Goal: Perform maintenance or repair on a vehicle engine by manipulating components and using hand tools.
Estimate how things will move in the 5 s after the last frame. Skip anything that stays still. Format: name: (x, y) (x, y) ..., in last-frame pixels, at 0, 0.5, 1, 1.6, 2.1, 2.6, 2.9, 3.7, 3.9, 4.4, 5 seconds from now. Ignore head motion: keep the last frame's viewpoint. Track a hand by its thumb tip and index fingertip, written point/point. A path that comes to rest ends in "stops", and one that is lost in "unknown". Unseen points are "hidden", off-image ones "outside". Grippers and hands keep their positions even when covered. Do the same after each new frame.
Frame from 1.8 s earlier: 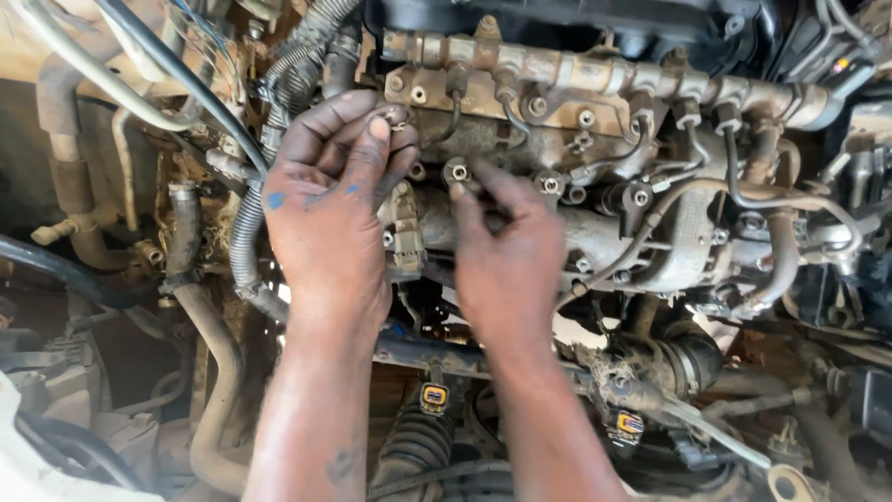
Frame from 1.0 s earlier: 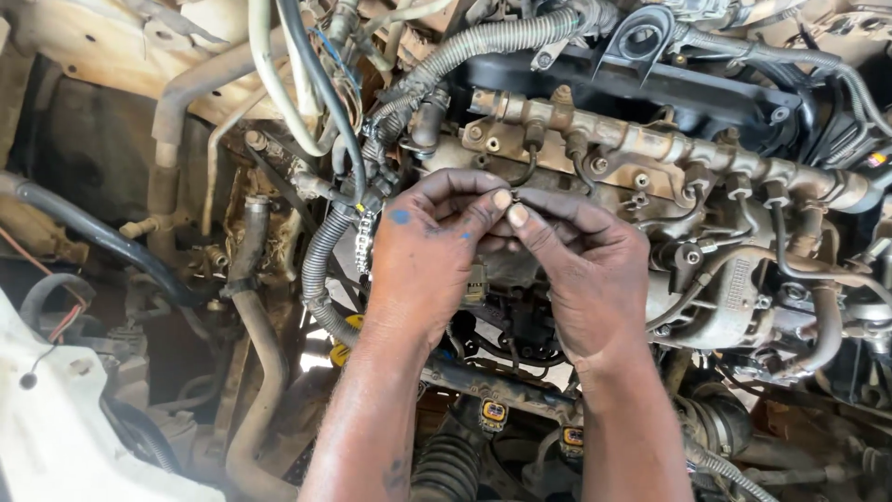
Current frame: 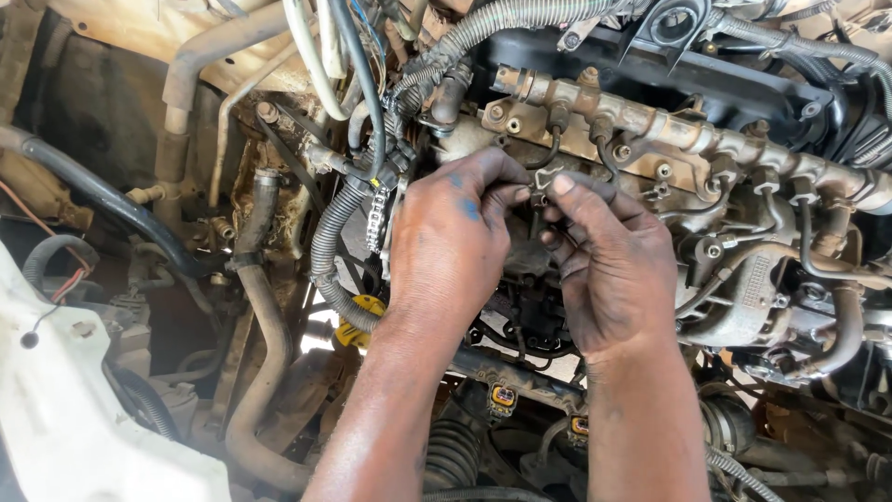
small wire retaining clip: (545, 180) (519, 186) (477, 163) (466, 155) hidden hidden hidden hidden hidden (471, 172) (471, 172)
small wire retaining clip: hidden (401, 80) (404, 61) (412, 67) (412, 58) (419, 54) (414, 54) (434, 51) (488, 82) (703, 269) (773, 255)
thin rubber fuel return hose: (689, 307) (689, 307) (689, 307) (689, 307) (689, 307) (689, 307) (689, 307) (689, 307) (689, 307) (689, 307) (719, 340)
left hand: (514, 184)/(515, 176) (401, 91)/(405, 95) (393, 78)/(404, 86) (404, 78)/(415, 87) (404, 72)/(416, 84) (410, 70)/(421, 79) (407, 66)/(423, 75) (427, 67)/(434, 68) (475, 100)/(476, 81) (692, 287)/(694, 273) (668, 402)/(723, 342)
right hand: (567, 189)/(567, 185) (529, 190)/(528, 162) (489, 159)/(489, 153) (476, 155)/(481, 145) (490, 179)/(485, 148) (508, 178)/(491, 151) (503, 158)/(483, 124) (464, 107)/(464, 77) (535, 48)/(534, 34) (704, 284)/(697, 265) (781, 267)/(792, 259)

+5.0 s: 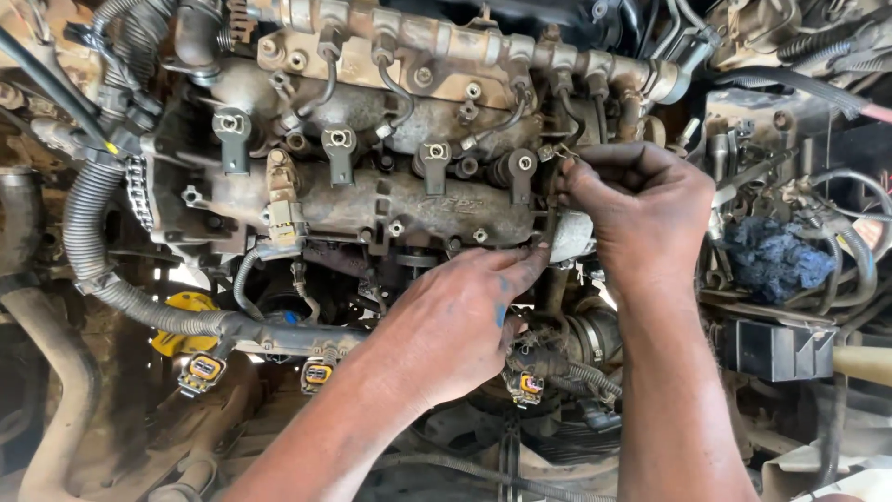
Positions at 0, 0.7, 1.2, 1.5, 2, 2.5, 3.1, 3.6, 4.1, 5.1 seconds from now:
small wire retaining clip: (564, 152) (536, 158) (534, 156) (534, 156) (543, 157) (535, 154) (525, 155) (525, 155) hidden hidden
thin rubber fuel return hose: (545, 248) (541, 243) (539, 242) (537, 238) (538, 239) (520, 253) (511, 247) (506, 200) (470, 175) (452, 144)
left hand: (504, 320)/(542, 248) (512, 330)/(538, 245) (515, 329)/(532, 241) (511, 328)/(532, 238) (511, 326)/(529, 241) (510, 325)/(523, 271) (491, 277)/(516, 233) (505, 236)/(519, 190) (440, 201)/(458, 166) (422, 161)/(430, 119)
right hand: (576, 164)/(584, 154) (548, 158)/(550, 147) (546, 155)/(549, 149) (539, 162)/(542, 148) (539, 173)/(549, 154) (507, 164)/(542, 144) (591, 120)/(604, 115) (571, 157)/(574, 138) (545, 140)/(562, 138) (478, 158)/(486, 138)

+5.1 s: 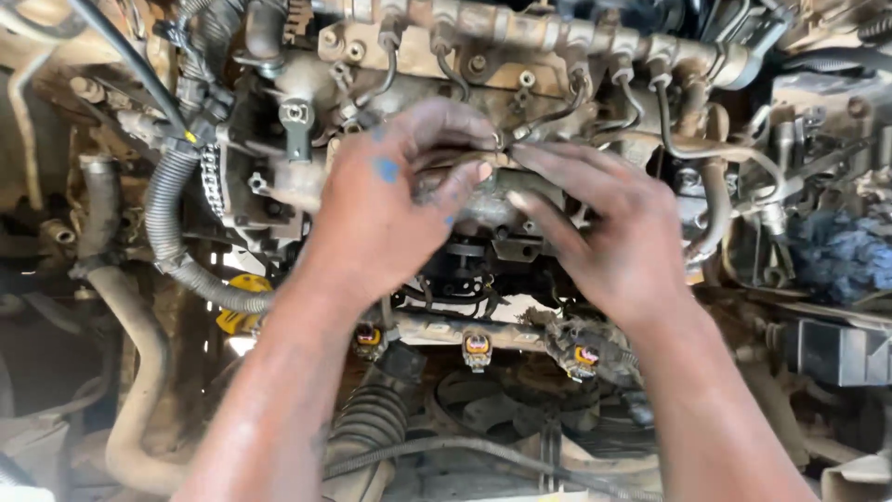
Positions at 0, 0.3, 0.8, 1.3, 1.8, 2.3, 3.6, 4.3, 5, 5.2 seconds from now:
thin rubber fuel return hose: (499, 158) (488, 113) (499, 130) (507, 139) (422, 106) (506, 112) (551, 156) (430, 115) (521, 155) (521, 155)
left hand: (472, 175)/(480, 135) (412, 161)/(413, 111) (389, 152)/(392, 118) (374, 147)/(375, 109) (360, 117)/(350, 97) (312, 123)/(315, 109) (267, 99)/(277, 83) (248, 100)/(268, 83) (183, 21)/(227, 10) (463, 187)/(476, 144)
right hand: (525, 172)/(533, 152) (506, 144)/(514, 124) outside/(582, 76) outside/(564, 30) (431, 114)/(413, 96) (429, 3)/(427, 40) (332, 93)/(327, 76) outside/(283, 1) (427, 314)/(455, 323) (451, 301)/(474, 328)

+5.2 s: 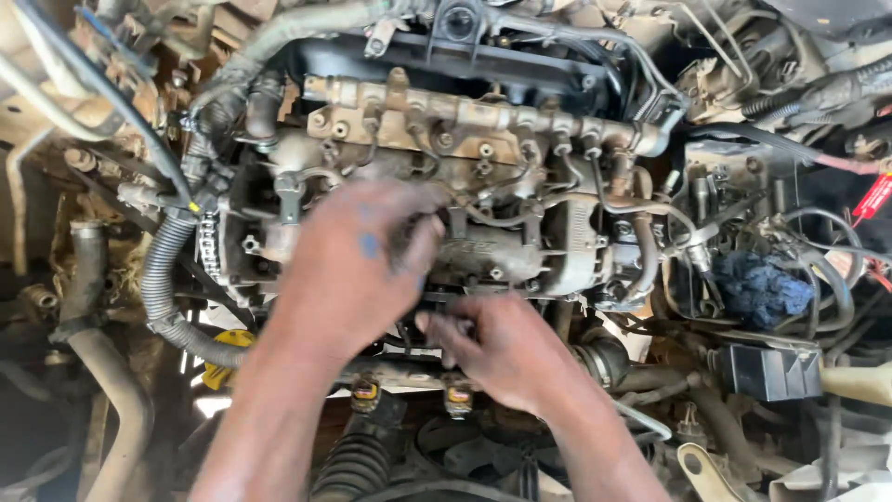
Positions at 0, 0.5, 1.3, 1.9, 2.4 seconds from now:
left hand: (430, 232)/(440, 196) (520, 226)/(527, 131) (492, 205)/(502, 191) (355, 460)/(363, 381) outside/(281, 441)
right hand: (424, 324)/(445, 348) (463, 335)/(492, 339) (454, 340)/(488, 337) (469, 334)/(491, 328) (481, 311)/(489, 290)

